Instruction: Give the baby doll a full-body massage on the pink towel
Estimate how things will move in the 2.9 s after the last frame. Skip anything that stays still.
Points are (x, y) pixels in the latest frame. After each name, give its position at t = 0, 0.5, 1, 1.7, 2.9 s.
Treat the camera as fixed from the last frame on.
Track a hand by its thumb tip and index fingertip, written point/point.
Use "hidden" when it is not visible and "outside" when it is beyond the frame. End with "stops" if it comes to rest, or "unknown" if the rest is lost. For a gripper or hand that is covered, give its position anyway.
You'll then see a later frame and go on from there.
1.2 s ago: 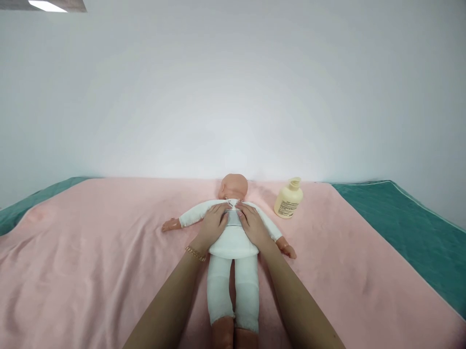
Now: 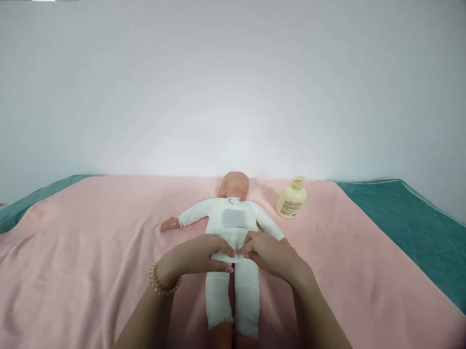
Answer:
left hand: (233, 266)/(238, 259) (233, 244)/(236, 247) (231, 229)/(233, 235) (231, 222)/(231, 230) (230, 213)/(232, 209)

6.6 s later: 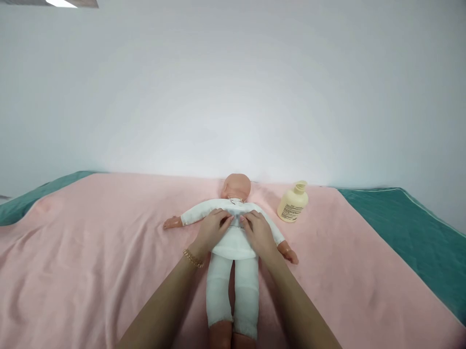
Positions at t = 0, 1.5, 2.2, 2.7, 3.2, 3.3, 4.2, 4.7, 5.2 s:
left hand: (232, 216)/(231, 221) (232, 216)/(233, 206) (234, 243)/(236, 250) unknown
right hand: (243, 215)/(240, 223) (237, 216)/(236, 206) (242, 242)/(243, 254) (241, 241)/(244, 254) (244, 234)/(237, 242) (246, 230)/(239, 237) (244, 222)/(241, 231) (239, 214)/(236, 212) (238, 215)/(236, 208)

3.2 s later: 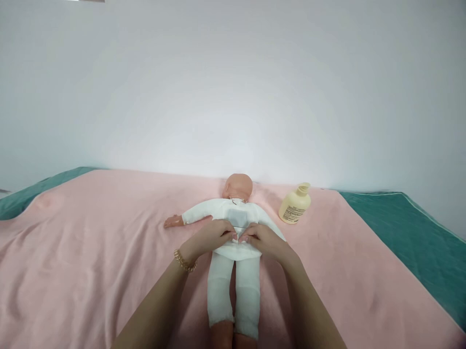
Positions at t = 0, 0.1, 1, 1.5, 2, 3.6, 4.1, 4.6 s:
left hand: (233, 231)/(237, 240) (233, 227)/(238, 236) (234, 220)/(236, 228) (234, 215)/(237, 212) (231, 213)/(235, 208) unknown
right hand: (246, 235)/(239, 242) (248, 231)/(241, 238) (246, 223)/(243, 232) (241, 214)/(238, 213) (240, 215)/(238, 209) (243, 249)/(241, 262) (242, 240)/(239, 251) (242, 235)/(240, 244)

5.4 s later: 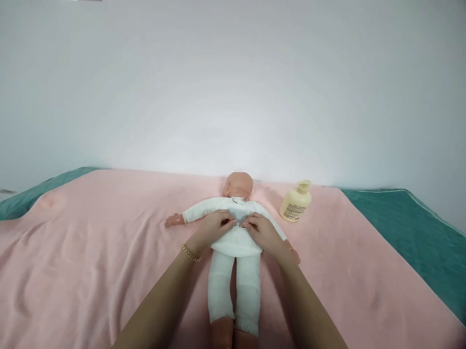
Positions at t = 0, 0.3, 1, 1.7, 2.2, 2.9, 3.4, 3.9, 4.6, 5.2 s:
left hand: (236, 220)/(234, 227) (233, 213)/(234, 208) (234, 215)/(234, 205) (234, 216)/(235, 206) (233, 229)/(236, 226) (234, 250)/(236, 251) (232, 238)/(234, 241) (232, 232)/(234, 232) (233, 215)/(235, 208) (232, 214)/(235, 207)
right hand: (245, 221)/(241, 228) (246, 214)/(242, 208) (240, 216)/(238, 207) (238, 216)/(236, 204) (247, 228)/(241, 235) (240, 242)/(241, 255) (241, 235)/(239, 245) (244, 226)/(239, 233) (242, 215)/(239, 209) (238, 216)/(237, 208)

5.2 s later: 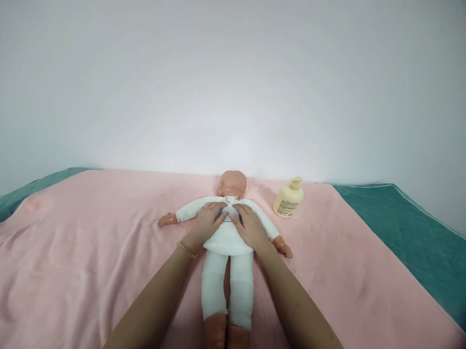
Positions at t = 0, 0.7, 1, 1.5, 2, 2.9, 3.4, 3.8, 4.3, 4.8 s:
left hand: (226, 212)/(228, 205) (226, 211)/(228, 202) (226, 211)/(228, 202) (221, 212)/(227, 207) (220, 252)/(225, 250) (222, 231)/(226, 229) (223, 228)/(226, 226) (227, 225)/(229, 226) (229, 214)/(231, 208) (227, 212)/(230, 205)
right hand: (232, 213)/(231, 205) (231, 214)/(231, 203) (230, 214)/(230, 202) (236, 218)/(230, 216) (235, 245)/(237, 256) (237, 226)/(235, 234) (239, 221)/(235, 228) (236, 219)/(236, 229) (236, 212)/(232, 209) (236, 213)/(232, 204)

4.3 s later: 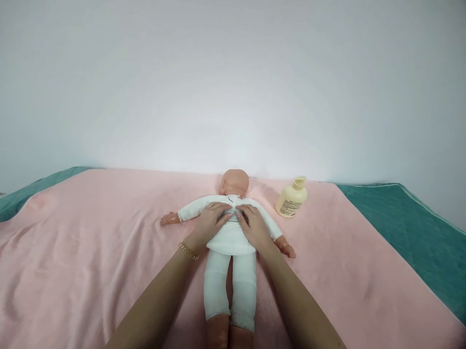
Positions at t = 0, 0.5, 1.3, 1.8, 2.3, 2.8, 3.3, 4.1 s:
right hand: (239, 212)/(234, 208) (239, 212)/(235, 204) (238, 212)/(234, 204) (234, 213)/(235, 202) (240, 214)/(237, 205) (240, 246)/(245, 258) (240, 234)/(238, 246) (245, 224)/(240, 231)

